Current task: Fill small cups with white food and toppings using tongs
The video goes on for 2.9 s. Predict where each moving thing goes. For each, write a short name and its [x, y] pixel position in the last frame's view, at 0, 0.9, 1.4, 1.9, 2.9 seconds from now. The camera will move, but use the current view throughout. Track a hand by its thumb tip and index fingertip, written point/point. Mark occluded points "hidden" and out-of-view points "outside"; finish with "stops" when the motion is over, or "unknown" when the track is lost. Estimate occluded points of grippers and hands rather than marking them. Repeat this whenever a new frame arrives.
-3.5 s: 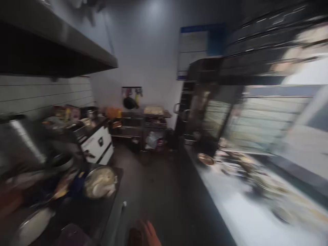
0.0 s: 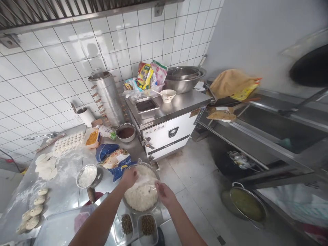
white plastic rice paddle: [139, 177] [133, 180] [124, 190] [123, 184] [142, 189]
clear plastic wrap: [146, 181] [144, 180] [146, 169] [149, 167] [149, 167]
left hand: [139, 178]/[137, 175] [133, 184]/[132, 177] [122, 196]/[122, 188] [122, 192]/[120, 187] [137, 201]/[137, 195]
right hand: [159, 180]/[158, 181] [151, 172]/[152, 173] [159, 163]/[158, 164] [161, 190]/[162, 191] [158, 196]/[157, 196]

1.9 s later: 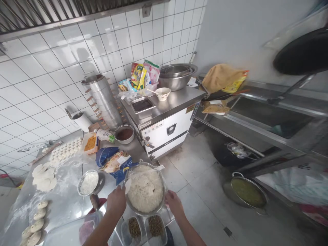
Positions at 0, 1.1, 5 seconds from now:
white plastic rice paddle: [127, 187] [147, 190] [133, 186]
left hand: [126, 195]/[124, 191] [143, 203]/[142, 197] [135, 195]/[135, 193]
right hand: [166, 189]/[167, 190] [163, 195]/[162, 196] [162, 194]/[162, 196]

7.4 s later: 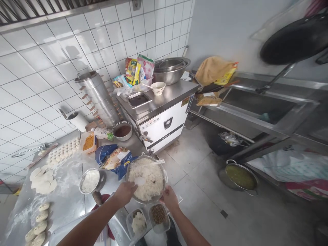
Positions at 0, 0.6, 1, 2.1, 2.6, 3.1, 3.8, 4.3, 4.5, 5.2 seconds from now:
white plastic rice paddle: [138, 182] [141, 183] [131, 182] [147, 192] [147, 207] [139, 199] [142, 192] [146, 195] [146, 193] [140, 188]
left hand: [135, 195]/[137, 187] [139, 196]/[139, 190] [132, 191]/[131, 185] [143, 189]/[142, 187] [140, 212]/[144, 205] [134, 209]/[140, 200] [142, 200]/[141, 194] [144, 198]/[145, 193] [144, 195]/[144, 190] [140, 193]/[140, 187]

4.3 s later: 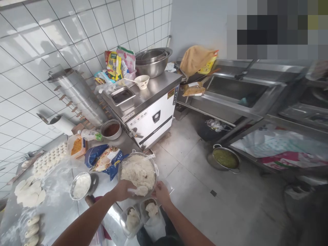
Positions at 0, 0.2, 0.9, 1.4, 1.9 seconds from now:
white plastic rice paddle: [137, 191] [137, 189] [130, 185] [135, 188] hidden
left hand: [135, 195]/[136, 189] [135, 191]/[135, 187] [130, 191]/[130, 184] [136, 199]/[134, 194] [138, 198]/[135, 193]

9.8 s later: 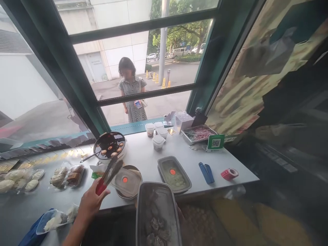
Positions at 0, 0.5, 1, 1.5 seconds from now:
red-handled tongs: [109, 175] [53, 216] outside [28, 238]
rectangular container of dark topping: [158, 219] [74, 221] [40, 227] [51, 226]
left hand: [107, 188]/[102, 181] [40, 223]/[58, 211] [5, 236]/[10, 237] outside/[21, 240]
right hand: [171, 201]/[151, 209] [90, 201]/[74, 209] [56, 206]/[40, 219] [66, 204]/[52, 217]

